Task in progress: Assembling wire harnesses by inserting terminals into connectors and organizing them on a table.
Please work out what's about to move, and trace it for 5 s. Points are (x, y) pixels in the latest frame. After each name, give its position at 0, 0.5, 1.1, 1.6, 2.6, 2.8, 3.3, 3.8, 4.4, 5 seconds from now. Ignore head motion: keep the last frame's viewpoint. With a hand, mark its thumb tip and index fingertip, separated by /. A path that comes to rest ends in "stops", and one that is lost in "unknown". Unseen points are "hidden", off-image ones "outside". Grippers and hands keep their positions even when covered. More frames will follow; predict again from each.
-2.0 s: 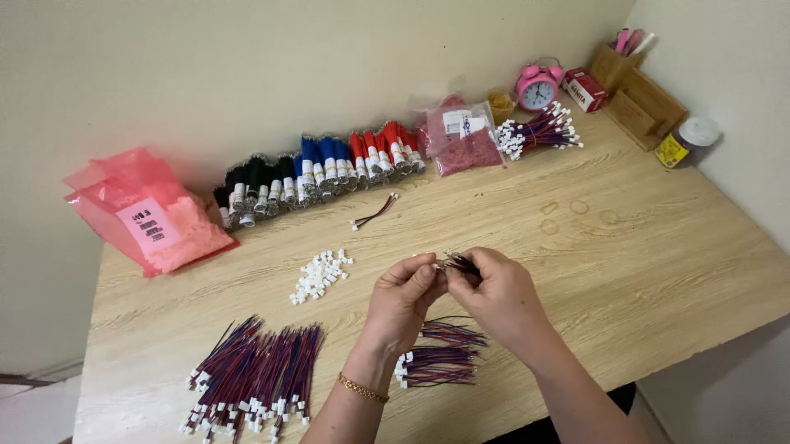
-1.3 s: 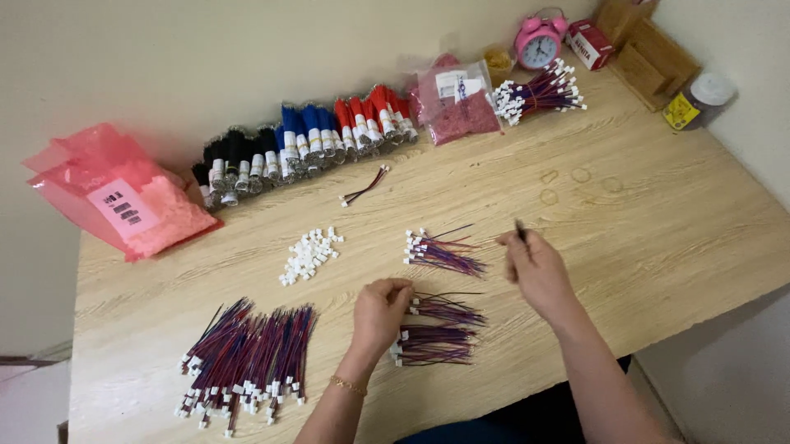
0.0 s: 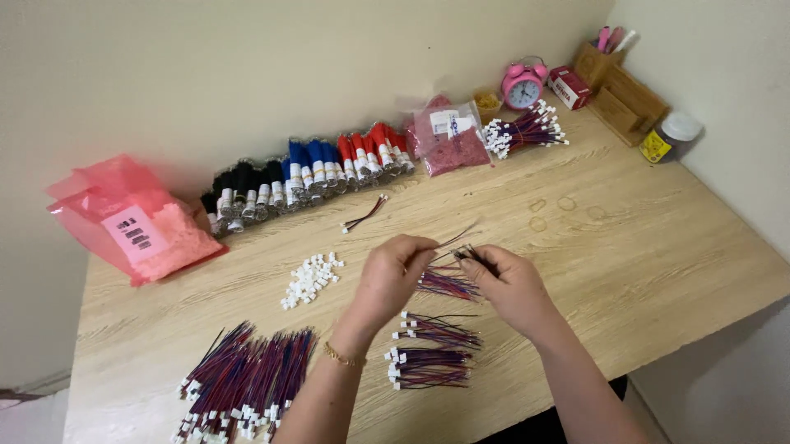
bunch of black wires: (476, 259) (476, 266) (460, 267) (456, 266) (446, 275) (474, 257) (483, 266) (482, 262) (461, 275) (457, 274)
wire harness with white connector: (449, 242) (457, 253) (444, 263) (446, 258) (438, 273) (436, 290) (441, 313) (441, 313) hidden hidden
wire harness with white connector: hidden hidden hidden hidden (439, 258) (439, 258) (438, 263) (432, 252) (437, 270) (438, 276)
left hand: (430, 257)/(439, 249) (443, 269)/(445, 265) (424, 259)/(433, 259) (423, 261)/(431, 260) (425, 273)/(431, 273) (420, 296)/(421, 296) (419, 272)/(419, 265) (407, 256)/(410, 256) (426, 278)/(424, 261) (425, 286)/(425, 268)
right hand: (463, 262)/(462, 264) (455, 269)/(455, 261) (451, 267)/(451, 263) (445, 274)/(450, 269) (436, 281)/(443, 282) (461, 265)/(461, 274) (470, 268)/(471, 267) (463, 263)/(463, 261) (444, 273)/(448, 272) (444, 277)/(446, 273)

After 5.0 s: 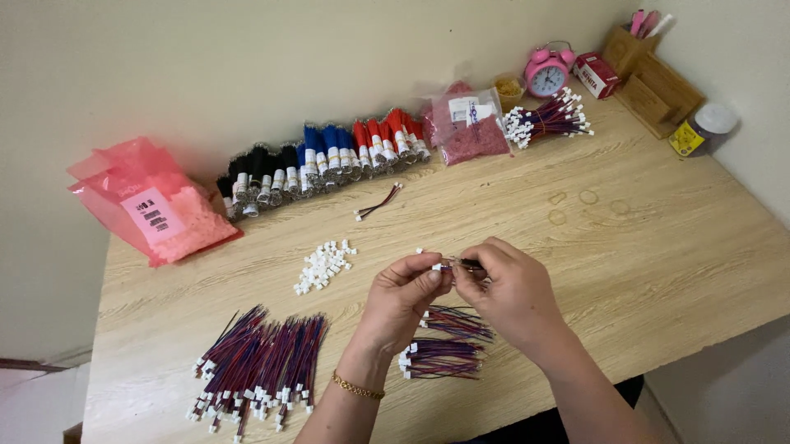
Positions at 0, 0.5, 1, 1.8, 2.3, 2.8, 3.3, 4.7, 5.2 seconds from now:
bunch of black wires: (470, 265) (464, 270) (494, 243) (491, 254) (479, 260) (475, 256) (474, 256) (496, 256) (491, 249)
wire harness with white connector: (451, 266) (451, 271) (448, 301) (448, 301) hidden hidden hidden hidden hidden
wire harness with white connector: hidden hidden hidden (450, 247) (468, 253) (466, 252) (460, 259) (451, 302) (451, 302)
wire harness with white connector: hidden hidden hidden hidden hidden hidden hidden (447, 260) (441, 222)
left hand: (437, 276)/(437, 258) (440, 279)/(439, 265) (418, 281)/(419, 275) (434, 252)/(432, 245) (446, 257)/(450, 254) (446, 261)/(448, 245) (445, 264)/(443, 245) (424, 252)/(424, 248) (419, 230)/(424, 222)
right hand: (458, 268)/(460, 263) (449, 273)/(455, 267) (491, 244)/(487, 248) (476, 257)/(475, 254) (464, 266)/(464, 261) (460, 259)/(462, 254) (463, 261)/(466, 256) (489, 261)/(486, 258) (483, 250)/(478, 252)

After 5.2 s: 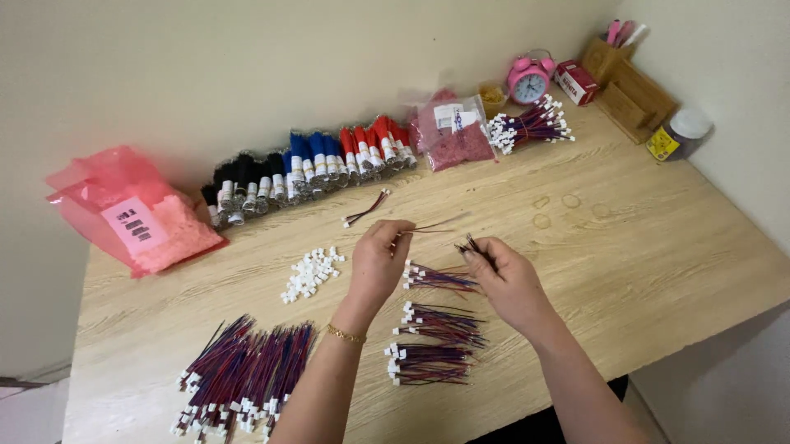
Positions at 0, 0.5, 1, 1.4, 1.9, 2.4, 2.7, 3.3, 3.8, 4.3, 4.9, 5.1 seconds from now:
bunch of black wires: (479, 253) (465, 252) (475, 252) (465, 259) (465, 258) (457, 259) (461, 259) (458, 262) (453, 262) (568, 228) (545, 240) (534, 241)
wire harness with white connector: (430, 227) (454, 250) (460, 248) (452, 257) (451, 263) (448, 261) (449, 265) (447, 266) (443, 273) (444, 295) (444, 307) (442, 304)
left hand: (407, 235)/(413, 227) (443, 257)/(445, 251) (431, 256)/(439, 248) (431, 261)/(437, 246) (432, 265)/(438, 256) (430, 262)/(437, 255) (429, 263)/(436, 256) (434, 266)/(439, 260) (431, 273)/(436, 267) (414, 296)/(421, 290) (413, 312)/(414, 305) (405, 291)/(403, 284)
right hand: (471, 254)/(466, 256) (459, 255)/(456, 261) (456, 258)/(457, 258) (450, 265)/(456, 261) (453, 269)/(458, 264) (447, 267)/(452, 263) (447, 268)/(452, 264) (447, 270)/(450, 267) (443, 269)/(450, 276) (554, 221)/(547, 218) (539, 236)/(529, 230) (526, 237)/(513, 236)

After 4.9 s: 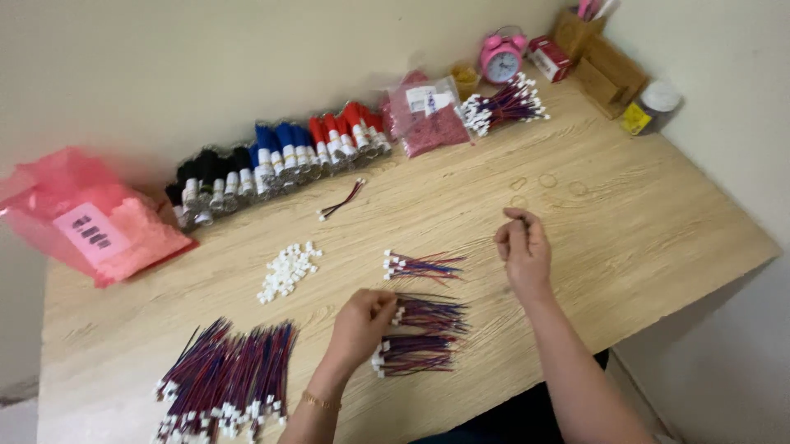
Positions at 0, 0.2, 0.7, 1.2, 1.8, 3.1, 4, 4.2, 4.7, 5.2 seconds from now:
bunch of black wires: (523, 224) (511, 226) (450, 246) (444, 255) (441, 253) (427, 260) (442, 252) stops
wire harness with white connector: hidden hidden hidden hidden hidden hidden (419, 272) (407, 260) (423, 254) (423, 254)
left hand: (394, 305)/(395, 297) (385, 283)/(383, 276) (390, 275)/(387, 264) (414, 259)/(414, 255) (401, 259)/(403, 249) (406, 263)/(411, 254) (396, 272)/(396, 269) (394, 265)/(393, 258) (408, 259)/(411, 254) (403, 252)/(413, 244)
right hand: (516, 220)/(506, 215) (504, 223)/(491, 222) (438, 249)/(435, 251) (429, 256)/(426, 257) (426, 259)/(427, 251) (419, 266)/(423, 258) (430, 256)/(431, 261) (432, 255)/(432, 257) (423, 257)/(421, 259) (428, 255)/(429, 254)

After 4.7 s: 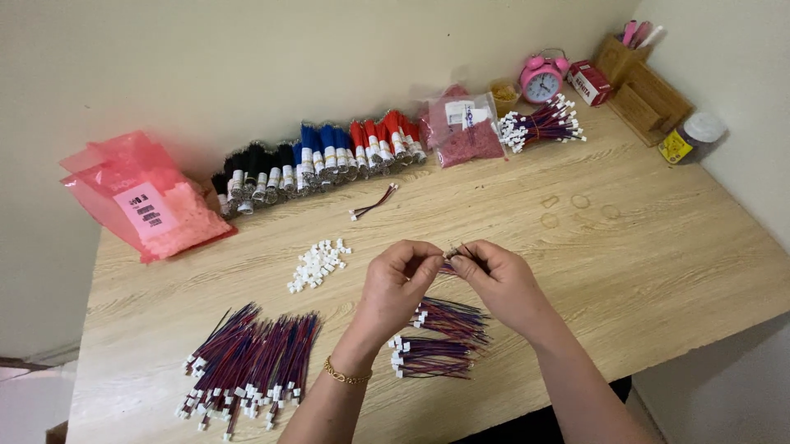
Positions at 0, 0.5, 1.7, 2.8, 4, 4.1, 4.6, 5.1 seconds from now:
wire harness with white connector: hidden hidden hidden (441, 273) (460, 258) stops
left hand: (438, 260)/(441, 255) (433, 253)/(443, 248) (432, 259)/(440, 254) (425, 270)/(426, 266) (445, 259)/(448, 255) (440, 258)/(446, 253) stops

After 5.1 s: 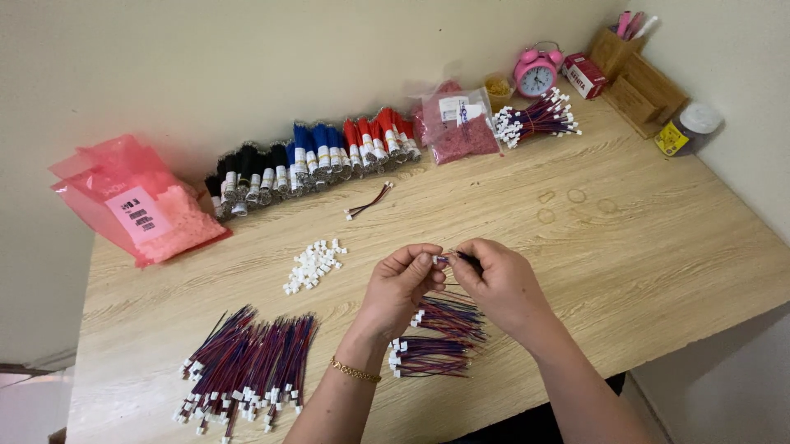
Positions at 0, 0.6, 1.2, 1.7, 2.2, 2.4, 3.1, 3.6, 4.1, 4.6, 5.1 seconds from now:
bunch of black wires: (469, 261) (465, 263) (457, 269) (478, 261) (465, 257) (465, 254) (477, 248) (476, 253) (476, 255) (471, 248) (460, 251)
wire harness with white connector: (449, 260) (450, 260) (439, 282) (443, 284) hidden hidden hidden hidden hidden hidden hidden
wire harness with white connector: hidden hidden (436, 254) (436, 255) (428, 247) (417, 235) (460, 242) (460, 246) (455, 245) (455, 252) (449, 250)
left hand: (428, 255)/(439, 251) (430, 257)/(438, 252) (420, 284)/(424, 279) (412, 260)/(410, 255) (402, 260)/(403, 255) (395, 254)/(397, 246) (436, 246)/(439, 244) (436, 248)/(440, 247) (434, 251)/(437, 237) (433, 250)/(441, 240) (434, 254)/(439, 244)
right hand: (453, 264)/(454, 259) (449, 262)/(450, 261) (450, 272)/(452, 275) (471, 261)/(470, 265) (456, 257)/(452, 262) (457, 256)/(453, 260) (457, 253)/(456, 250) (456, 256)/(453, 250) (460, 256)/(461, 250) (458, 251)/(458, 248) (445, 253)/(451, 253)

